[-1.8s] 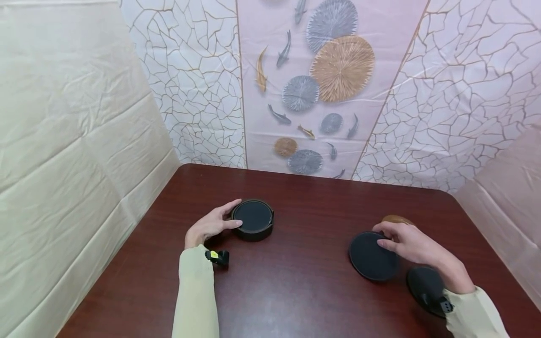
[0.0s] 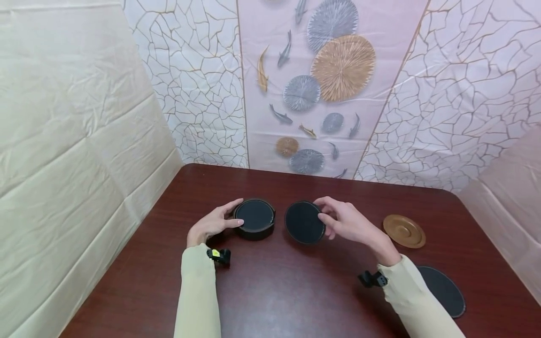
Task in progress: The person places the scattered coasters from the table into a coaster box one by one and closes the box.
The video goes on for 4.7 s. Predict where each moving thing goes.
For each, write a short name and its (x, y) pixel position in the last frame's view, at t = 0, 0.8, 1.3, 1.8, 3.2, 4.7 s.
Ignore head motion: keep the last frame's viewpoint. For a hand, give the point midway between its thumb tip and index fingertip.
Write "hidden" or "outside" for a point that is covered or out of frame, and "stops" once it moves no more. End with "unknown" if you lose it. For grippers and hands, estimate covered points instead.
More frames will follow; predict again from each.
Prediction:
round black coaster: (305, 223) (283, 210) (272, 206) (264, 207) (255, 212) (254, 214)
right hand: (320, 212) (300, 201) (290, 200) (283, 201) (273, 212) (299, 218)

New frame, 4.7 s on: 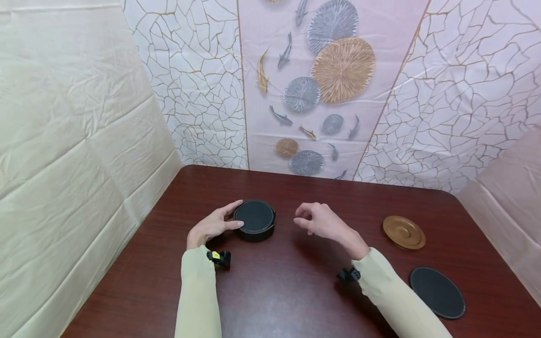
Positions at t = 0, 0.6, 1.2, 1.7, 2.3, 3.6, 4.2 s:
right hand: (300, 220) (327, 227) (366, 236) (395, 251) (422, 263) (430, 267) (432, 272)

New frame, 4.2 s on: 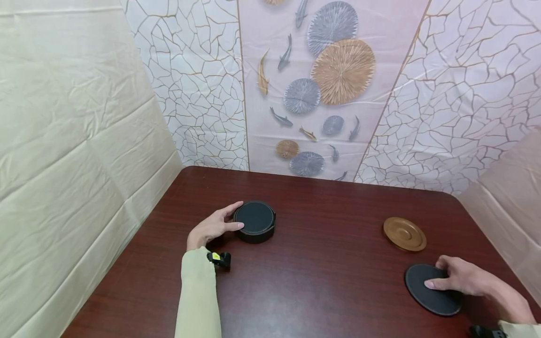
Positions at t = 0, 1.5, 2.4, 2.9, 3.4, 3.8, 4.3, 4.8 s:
round black coaster: (434, 289) (422, 265) (382, 236) (353, 221) (331, 210) (318, 206) (301, 202) (283, 205)
right hand: (433, 274) (414, 243) (380, 218) (360, 207) (344, 201) (334, 199) (318, 197) (300, 201)

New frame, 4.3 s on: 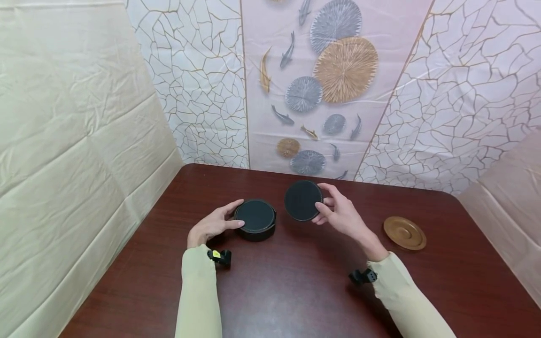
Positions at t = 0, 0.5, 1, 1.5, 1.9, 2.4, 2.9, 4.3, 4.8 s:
round black coaster: (303, 201) (285, 204) (270, 208) (261, 210) (258, 212) stops
right hand: (320, 196) (301, 199) (287, 202) (279, 203) (275, 205) (273, 207) (272, 212) (302, 214) (331, 209)

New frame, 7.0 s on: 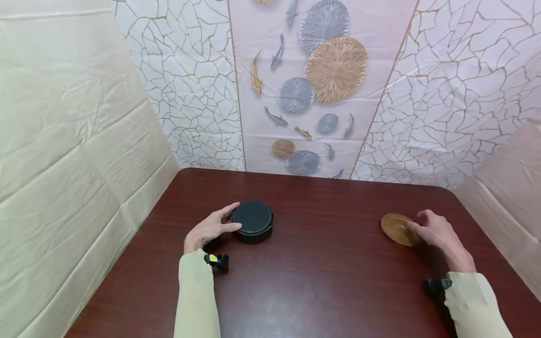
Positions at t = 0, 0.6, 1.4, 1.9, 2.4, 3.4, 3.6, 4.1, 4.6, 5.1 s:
round brown wooden coaster: (401, 229) (401, 229) (402, 233) (402, 229) (397, 226) (379, 220) (369, 217) (348, 212) (329, 208) (310, 208)
right hand: (416, 219) (415, 228) (419, 229) (419, 222) (412, 213) (388, 203) (382, 202) (365, 198) (347, 195) (327, 196)

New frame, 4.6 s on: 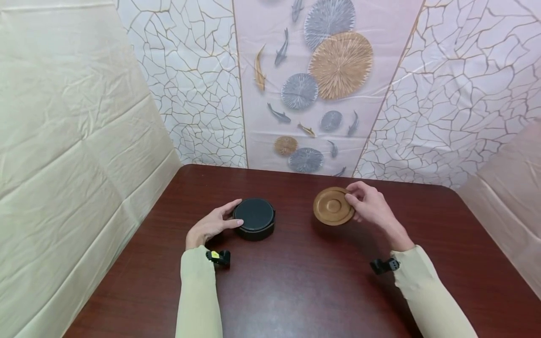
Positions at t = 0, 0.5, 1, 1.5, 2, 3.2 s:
round brown wooden coaster: (334, 206) (314, 206) (289, 202) (268, 204) (258, 207) (253, 212)
right hand: (350, 193) (330, 194) (305, 190) (284, 192) (275, 198) (272, 206)

